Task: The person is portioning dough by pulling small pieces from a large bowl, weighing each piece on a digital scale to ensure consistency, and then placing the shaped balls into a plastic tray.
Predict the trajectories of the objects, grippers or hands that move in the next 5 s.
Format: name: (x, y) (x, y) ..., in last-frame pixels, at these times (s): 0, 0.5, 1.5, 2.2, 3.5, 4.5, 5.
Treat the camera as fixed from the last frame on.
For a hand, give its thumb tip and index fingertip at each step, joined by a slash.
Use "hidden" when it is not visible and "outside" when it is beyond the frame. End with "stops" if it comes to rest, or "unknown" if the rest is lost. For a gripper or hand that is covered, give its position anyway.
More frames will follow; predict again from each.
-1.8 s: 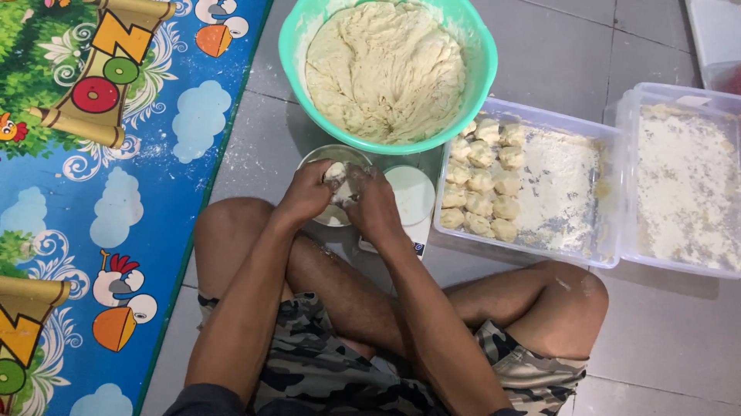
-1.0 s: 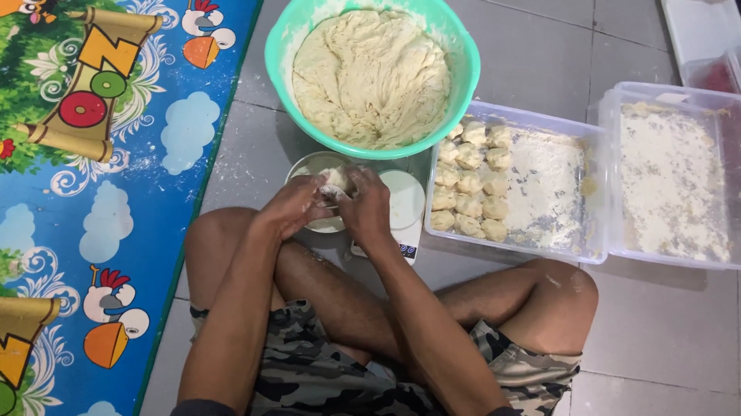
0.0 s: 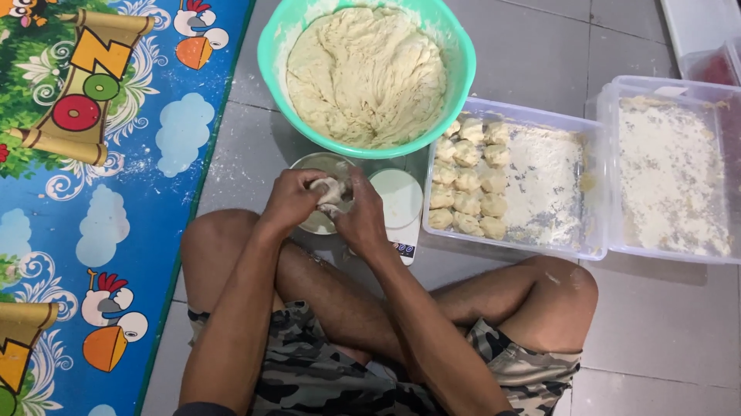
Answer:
small dough ball: (329, 192) (347, 191) (551, 206) (534, 211) (512, 225) stops
left hand: (327, 183)/(330, 170) (266, 143)/(282, 140) (301, 163)/(310, 157) (305, 164)/(315, 159) (304, 162)/(315, 158) (313, 160)/(320, 156) (327, 142)/(321, 135)
right hand: (319, 204)/(338, 173) (337, 191)/(353, 163) (539, 205)/(544, 203) (534, 204)/(526, 197) (547, 225)/(529, 213) (374, 121)/(352, 94) (369, 117)/(362, 102)

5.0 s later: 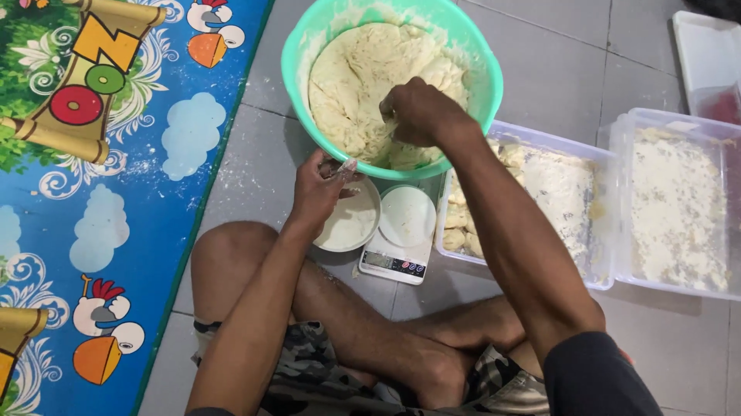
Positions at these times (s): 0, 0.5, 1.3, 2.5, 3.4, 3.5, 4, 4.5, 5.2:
sticky piece of dough: hidden (464, 48) (456, 106) (384, 191) (417, 218) (411, 219) (401, 208) (423, 221) (432, 230)
left hand: (355, 161)/(345, 151) (355, 161)/(353, 151) (356, 164)/(358, 160) (379, 197)/(380, 187) (417, 225)/(415, 203) (404, 227)/(408, 212) (397, 221)/(395, 201) (407, 227)/(411, 208) (415, 236)/(421, 219)
right hand: (397, 137)/(390, 120) (478, 45)/(459, 57) (455, 103)/(453, 79) (384, 233)/(390, 170) (446, 247)/(428, 208) (430, 245)/(417, 212) (475, 228)/(490, 208) (417, 234)/(432, 200) (435, 231)/(436, 213)

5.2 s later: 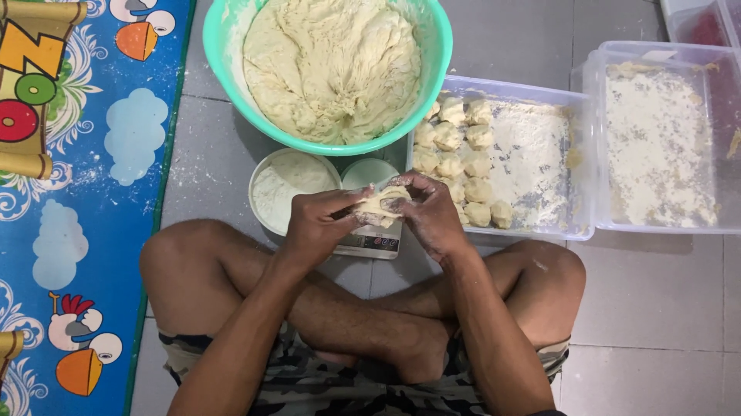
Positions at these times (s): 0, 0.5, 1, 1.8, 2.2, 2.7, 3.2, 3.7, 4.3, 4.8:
sticky piece of dough: (383, 203) (382, 205) (447, 181) (370, 188) (368, 192) (366, 198) stops
tiny scrap of dough: hidden hidden (278, 162) (260, 151) (269, 155) (271, 156) stops
left hand: (364, 213)/(368, 194) (357, 210)/(365, 196) (287, 169)/(284, 152) (273, 157)/(256, 142) (280, 160)/(267, 146) (284, 160)/(270, 147) (287, 163)/(276, 150) stops
right hand: (388, 204)/(388, 185) (370, 229)/(379, 187) (422, 189)/(425, 173) (388, 207)/(379, 185) (388, 191)/(380, 170) (390, 197)/(384, 154) (380, 190)/(382, 164) (429, 173)/(443, 130) (414, 184)/(415, 165) (374, 218)/(370, 189)

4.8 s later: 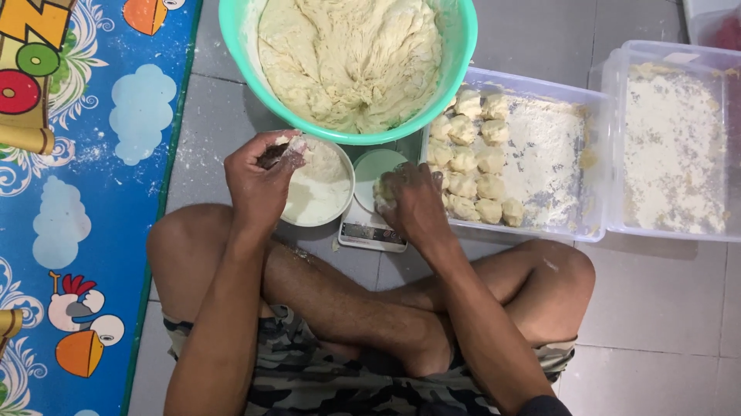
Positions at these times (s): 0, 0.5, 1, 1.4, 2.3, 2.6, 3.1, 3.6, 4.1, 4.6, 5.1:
sticky piece of dough: (384, 191) (378, 183) (373, 196) (302, 175) (304, 180) (297, 185) (293, 175) (316, 179) (322, 177) (324, 182) (327, 187)
tiny scrap of dough: (293, 144) (288, 150) (298, 76) hidden hidden hidden hidden hidden hidden hidden hidden
left hand: (303, 152)/(297, 136) (270, 137)/(286, 138) (318, 79)/(307, 74) (316, 88)/(325, 50) (254, 60)/(252, 40) (218, 131)/(234, 143) (285, 183)/(287, 145) (305, 188)/(316, 173) (300, 177)/(305, 182) (306, 172)/(312, 172) (312, 185)/(321, 178)
right hand: (386, 210)/(384, 181) (388, 182)/(390, 159) (377, 198)/(376, 181) (320, 202)/(300, 187) (321, 187)/(301, 163) (308, 185)/(294, 180) (304, 181)/(309, 160) (323, 185)/(323, 165) (338, 169)/(349, 161) (353, 165)/(357, 165) (346, 173)/(348, 164)

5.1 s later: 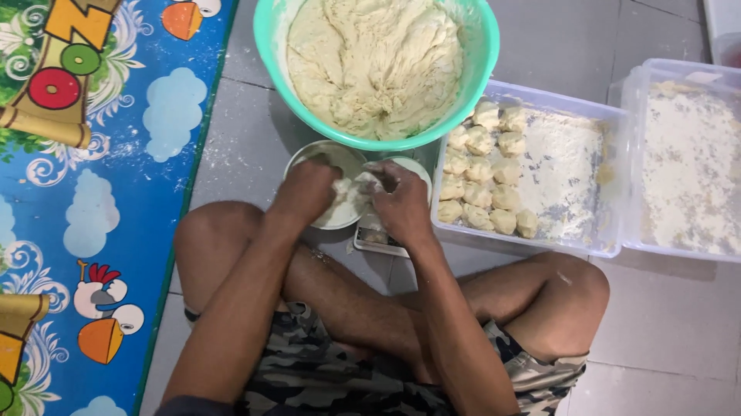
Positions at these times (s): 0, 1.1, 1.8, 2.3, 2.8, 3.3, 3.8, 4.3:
sticky piece of dough: (346, 190) (316, 172) (334, 187) (331, 180) (317, 177) (331, 178) (327, 180) (333, 178)
left hand: (331, 187)/(340, 181) (316, 183)/(319, 167) (326, 192)/(334, 186) (304, 188)/(315, 177) (286, 167)/(293, 145) (273, 159)/(274, 130) (288, 160)/(289, 133) (298, 170)/(311, 148)
right hand: (366, 176)/(368, 168) (335, 201)/(326, 171) (365, 182)/(362, 168) (336, 189)/(339, 169) (332, 191)/(336, 173) (351, 191)/(355, 173) (333, 204)/(320, 196) (344, 185)/(335, 168)

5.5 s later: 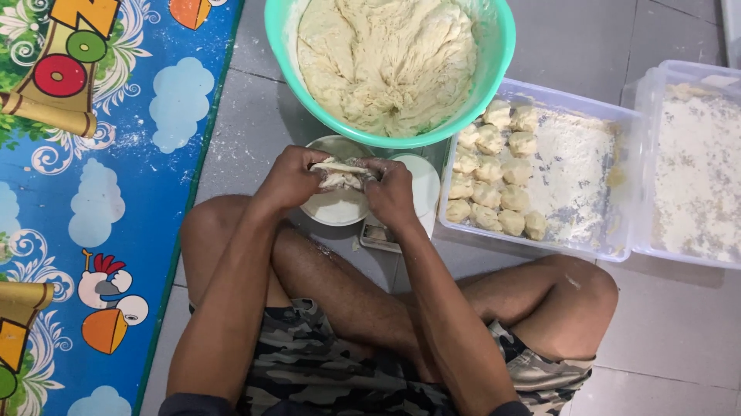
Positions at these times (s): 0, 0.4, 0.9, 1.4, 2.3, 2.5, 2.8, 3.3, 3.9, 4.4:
sticky piece of dough: (340, 173) (339, 175) (341, 179) (350, 175) (352, 176) (351, 173) (363, 173) (333, 184) (330, 181) (328, 178)
left hand: (327, 175)/(338, 163) (330, 184)/(339, 166) (338, 192)/(345, 186) (334, 184)/(351, 173) (315, 192)/(336, 138) (311, 175)/(326, 135) (306, 168)/(321, 128) (317, 164)/(330, 135) (305, 165)/(304, 131) (298, 157)/(307, 139)
right hand: (368, 180)/(355, 161) (353, 186)/(350, 174) (347, 187)/(344, 165) (358, 179)/(357, 171) (355, 175)/(359, 166) (360, 181)/(361, 162) (354, 187)/(370, 164) (344, 191)/(337, 187) (336, 193)/(331, 192) (338, 185)/(325, 177)

